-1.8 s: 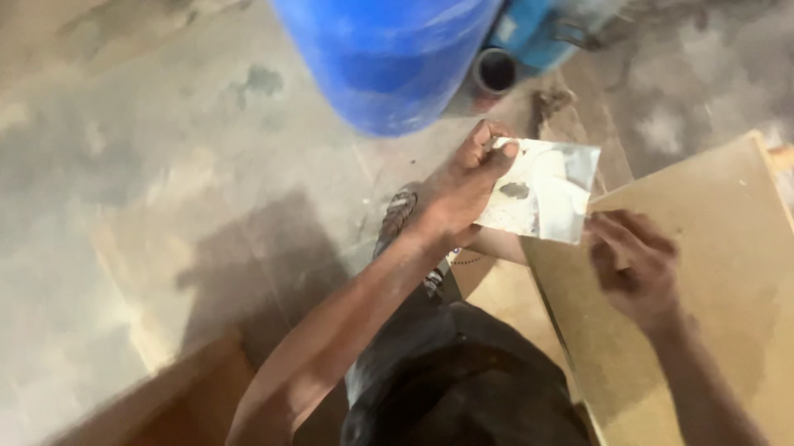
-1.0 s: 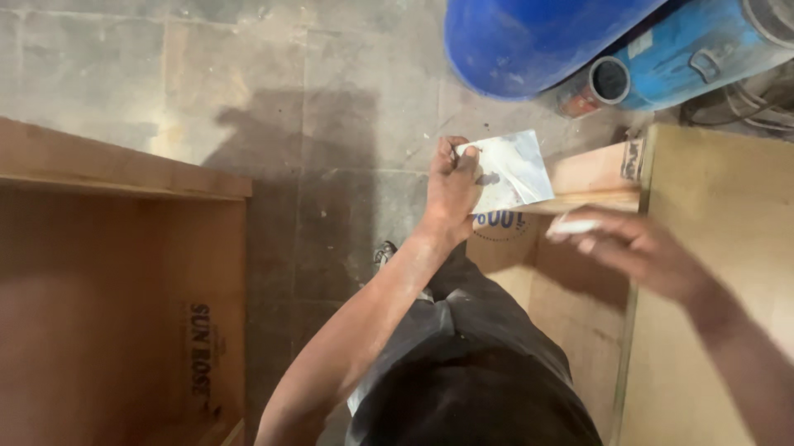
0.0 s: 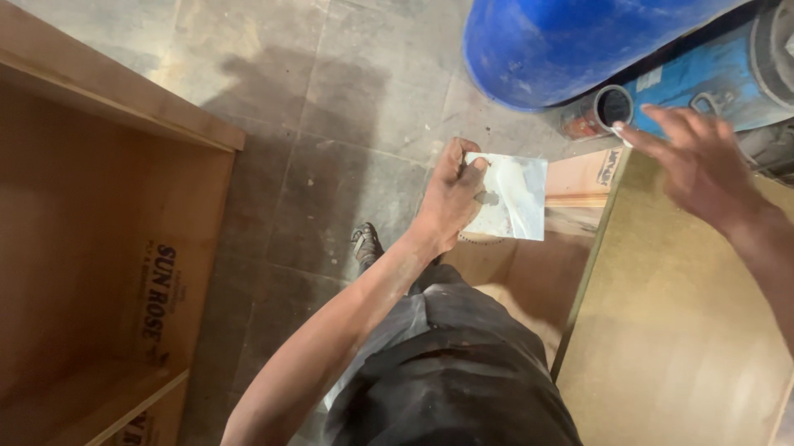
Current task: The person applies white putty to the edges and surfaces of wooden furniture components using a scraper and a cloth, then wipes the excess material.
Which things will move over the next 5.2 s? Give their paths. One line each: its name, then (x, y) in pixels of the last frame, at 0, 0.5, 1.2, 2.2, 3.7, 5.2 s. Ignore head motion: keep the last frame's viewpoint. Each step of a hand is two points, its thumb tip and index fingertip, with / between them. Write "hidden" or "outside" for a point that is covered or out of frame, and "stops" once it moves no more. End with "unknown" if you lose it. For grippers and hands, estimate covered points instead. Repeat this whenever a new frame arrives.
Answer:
flat rectangular metal putty scraper: (504, 197) (495, 191) (500, 200) (493, 192) (487, 298) (410, 400)
left hand: (484, 163)/(483, 160) (475, 157)/(475, 151) (484, 164)/(483, 163) (475, 155)/(473, 156) (474, 264)/(473, 262) (385, 378)/(386, 362)
right hand: (665, 151)/(617, 126) (648, 152)/(623, 133) (642, 236)/(593, 210) (664, 136)/(626, 106) (636, 329)/(587, 302) unknown

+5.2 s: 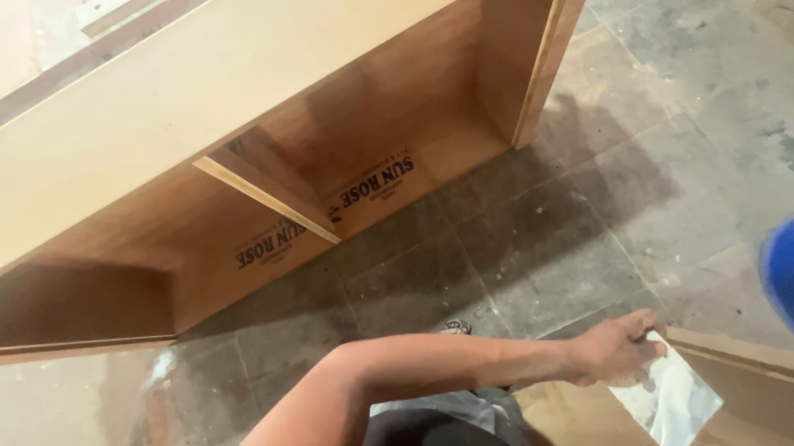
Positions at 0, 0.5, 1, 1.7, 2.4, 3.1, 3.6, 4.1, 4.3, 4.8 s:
flat rectangular metal putty scraper: (666, 391) (696, 433) outside outside (691, 406) (654, 431) outside outside outside outside
left hand: (666, 351)/(668, 343) (695, 386)/(705, 371) (723, 422)/(731, 397) (743, 428)/(750, 423) (683, 364)/(684, 364) (659, 391)/(661, 389) (617, 413)/(620, 411) (618, 440)/(621, 437) outside outside

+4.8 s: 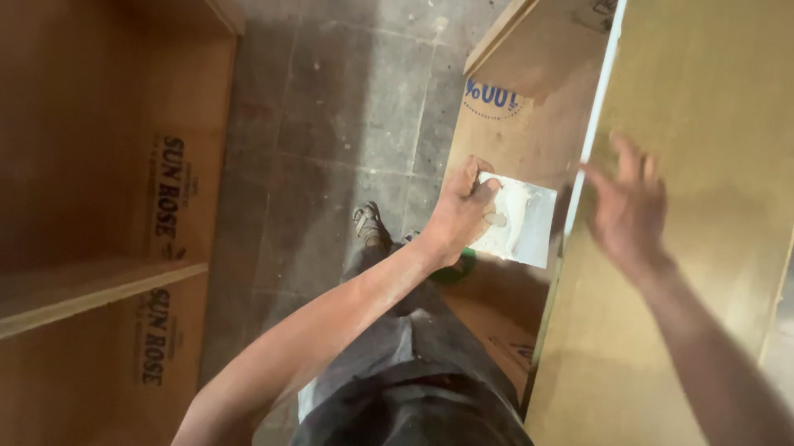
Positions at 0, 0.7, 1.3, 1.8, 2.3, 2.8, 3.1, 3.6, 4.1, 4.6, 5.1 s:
flat rectangular metal putty scraper: (512, 219) (453, 307) (429, 274) (430, 275) (413, 272) (412, 278) (430, 301) (440, 340) (422, 374) outside outside
left hand: (496, 184)/(495, 183) (458, 258)/(460, 259) (408, 240)/(408, 241) (409, 241)/(410, 242) (388, 242)/(390, 243) (390, 245)/(394, 245) (415, 263)/(417, 263) (427, 296)/(430, 295) (403, 337)/(406, 334) (416, 424)/(419, 423) outside
right hand: (599, 205)/(579, 171) (501, 320)/(465, 268) (496, 350)/(480, 317) (598, 275)/(560, 267) (615, 287)/(565, 260) (581, 283)/(554, 250) (559, 402)/(525, 363) (560, 407)/(514, 366) (556, 403)/(530, 386) outside outside

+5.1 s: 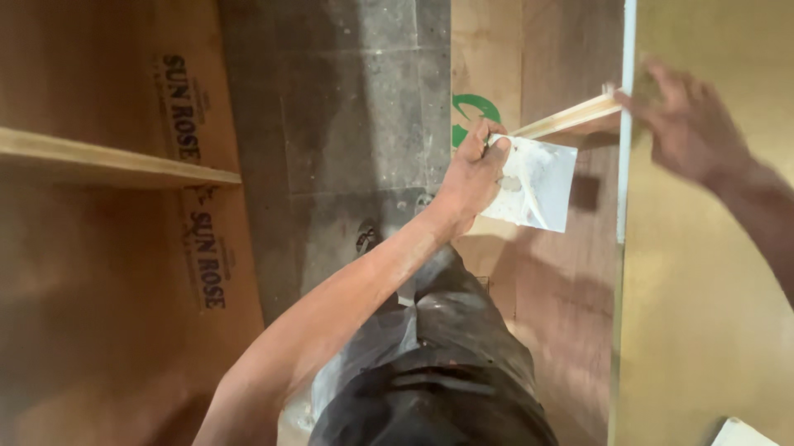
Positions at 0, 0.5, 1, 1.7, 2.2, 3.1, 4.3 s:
flat rectangular metal putty scraper: (527, 182) (511, 182) (535, 190) (541, 226) (588, 303) (573, 332) (498, 354)
left hand: (509, 140)/(510, 141) (488, 149)/(492, 148) (511, 156)/(514, 155) (526, 189)/(528, 187) (592, 254)/(595, 254) (542, 308)/(547, 309) (468, 332)/(470, 328)
right hand: (662, 132)/(613, 93) (684, 102)/(655, 88) (651, 179)/(621, 157) (662, 263)/(616, 235) (596, 340)/(610, 289) (628, 414)/(599, 394) (560, 415)/(540, 382)

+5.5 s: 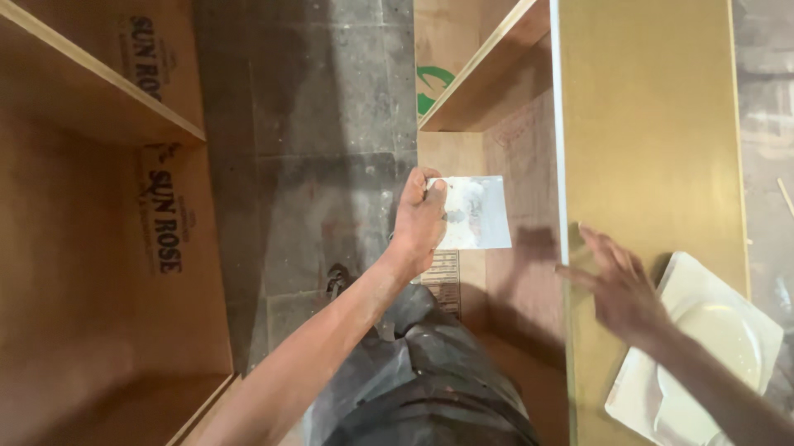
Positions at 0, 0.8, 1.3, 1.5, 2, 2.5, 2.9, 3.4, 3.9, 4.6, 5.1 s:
flat rectangular metal putty scraper: (469, 213) (436, 235) (474, 282) (477, 297) (471, 299) (508, 339) (505, 376) outside outside outside outside
left hand: (445, 184)/(445, 184) (411, 203)/(413, 203) (455, 246)/(457, 246) (463, 260)/(463, 259) (453, 263)/(457, 260) (487, 309)/(489, 306) (479, 349)/(482, 346) (508, 435)/(508, 426) outside outside outside
right hand: (612, 282)/(555, 256) (593, 173)/(554, 150) (596, 328)/(559, 295) (604, 360)/(559, 321) (622, 309)/(573, 276) (601, 377)/(564, 342) (603, 358)/(564, 333) outside outside outside outside

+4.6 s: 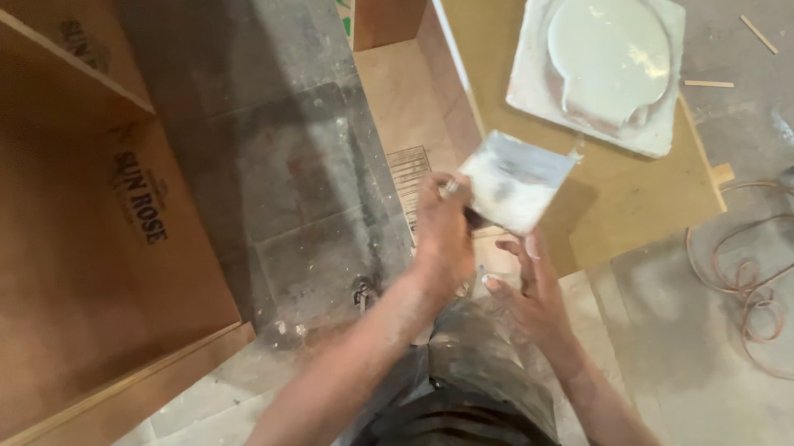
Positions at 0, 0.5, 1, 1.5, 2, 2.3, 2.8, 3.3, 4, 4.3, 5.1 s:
flat rectangular metal putty scraper: (514, 182) (647, 157) (603, 186) (625, 110) (594, 105) (633, 91) (623, 85) (519, 128) (438, 164) (412, 155) (430, 179)
left hand: (465, 178)/(461, 177) (537, 183)/(537, 179) (516, 169)/(513, 161) (545, 145)/(538, 136) (544, 144)/(538, 133) (546, 145)/(538, 135) (582, 140)/(563, 140) (481, 119)/(479, 119) (405, 136)/(407, 135) (380, 140)/(382, 138) (398, 153)/(396, 153)
right hand: (489, 272)/(522, 214) (659, 164)/(652, 145) (624, 187)/(612, 178) (633, 112)/(616, 106) (619, 115)/(601, 104) (630, 105)/(627, 94) (638, 103)/(606, 89) (618, 94)/(602, 58) (496, 153)/(467, 105) (482, 182)/(458, 136) (478, 219)/(466, 137)

